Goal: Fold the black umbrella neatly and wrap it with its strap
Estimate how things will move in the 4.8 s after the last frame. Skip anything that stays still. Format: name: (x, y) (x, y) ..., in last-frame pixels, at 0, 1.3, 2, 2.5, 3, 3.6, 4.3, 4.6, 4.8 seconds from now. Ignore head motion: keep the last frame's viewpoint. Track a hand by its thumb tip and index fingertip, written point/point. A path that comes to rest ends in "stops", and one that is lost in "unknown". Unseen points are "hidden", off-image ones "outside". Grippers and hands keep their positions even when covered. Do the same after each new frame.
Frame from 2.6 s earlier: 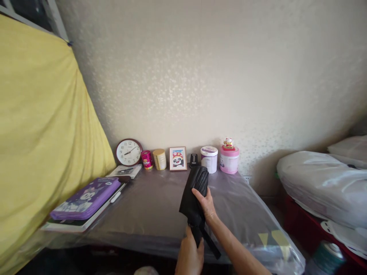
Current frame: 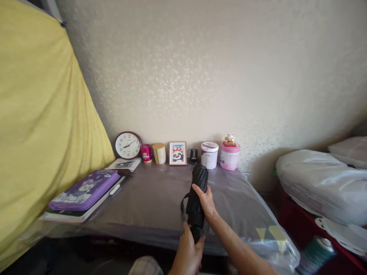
black folding umbrella: (196, 202) (194, 202) (194, 204) (195, 204) (194, 204) (192, 206) (192, 204) (184, 198) (183, 201)
right hand: (194, 184)/(198, 184) (194, 184)/(196, 185) (193, 186)/(196, 187) (195, 184)/(194, 188) (192, 185)/(192, 189) (187, 191)/(196, 179) (190, 192)/(190, 194) (188, 193)/(190, 200) (183, 198)/(183, 205)

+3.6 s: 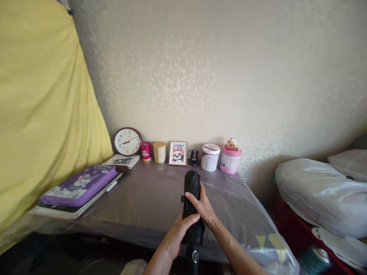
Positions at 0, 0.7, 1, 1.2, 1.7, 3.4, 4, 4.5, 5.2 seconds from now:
black folding umbrella: (192, 209) (192, 206) (184, 199) (183, 203) (184, 204) (195, 206) (191, 205) (188, 212) (190, 211)
left hand: (198, 214)/(199, 212) (196, 212)/(198, 209) (191, 207)/(192, 198) (191, 209)/(190, 199) (192, 211)/(189, 199) (189, 207)/(193, 208) (187, 221)/(184, 203) (186, 222)/(181, 204) (183, 229)/(182, 205)
right hand: (188, 193)/(197, 180) (191, 194)/(191, 196) (190, 195)/(191, 202) (185, 200)/(184, 207) (180, 202)/(181, 207) unknown

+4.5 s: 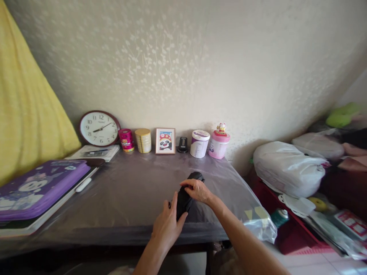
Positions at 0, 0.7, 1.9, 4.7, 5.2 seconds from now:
black folding umbrella: (185, 200) (186, 199) (189, 197) (204, 185) (189, 189)
left hand: (183, 211)/(176, 193) (180, 218)/(177, 195) (173, 213)/(168, 195) (198, 216)/(191, 204) (191, 220)/(186, 204)
right hand: (188, 189)/(179, 185) (204, 190)/(197, 193) (217, 192)/(207, 192) unknown

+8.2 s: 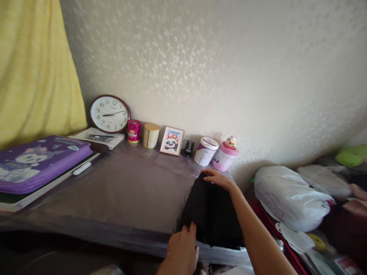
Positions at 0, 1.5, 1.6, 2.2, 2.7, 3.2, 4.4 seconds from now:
left hand: (193, 248)/(194, 224) (196, 238)/(196, 212) (196, 238)/(195, 213) (195, 238)/(195, 213) (194, 238)/(195, 213) (194, 237)/(195, 212) (196, 231)/(196, 231)
right hand: (204, 179)/(200, 173) (189, 203)/(187, 206) (187, 205)/(186, 206) (228, 185)/(232, 185) (226, 203)/(230, 213) (227, 198)/(229, 205) (190, 190)/(191, 193)

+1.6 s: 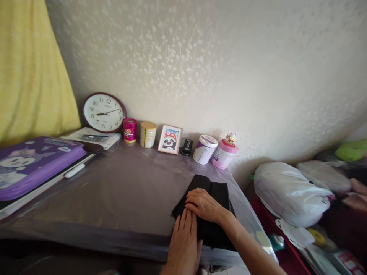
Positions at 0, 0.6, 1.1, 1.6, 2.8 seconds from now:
left hand: (196, 240)/(195, 213) (194, 239)/(194, 213) (193, 240)/(194, 213) (194, 238)/(195, 212) (196, 233)/(195, 232)
right hand: (186, 206)/(185, 206) (228, 184)/(232, 184) (226, 202)/(231, 212) (227, 197)/(230, 205) (189, 189)/(190, 192)

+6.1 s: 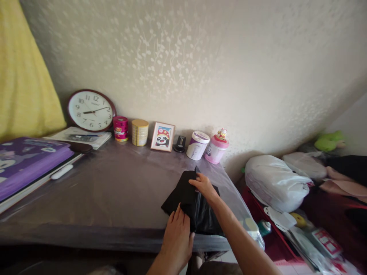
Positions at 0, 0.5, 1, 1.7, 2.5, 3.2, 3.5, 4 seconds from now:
left hand: (189, 232)/(189, 210) (190, 223)/(190, 228) (191, 221)/(193, 205) (189, 224)/(193, 208) (189, 223)/(193, 207) (188, 220)/(190, 204) (187, 223)/(189, 206) (186, 227)/(187, 216)
right hand: (189, 180)/(190, 176) (184, 184)/(187, 176) (182, 189)/(179, 191) (189, 179)/(185, 177) (217, 188)/(216, 190) (208, 188)/(208, 187) (197, 181)/(197, 178) (185, 182)/(187, 176)

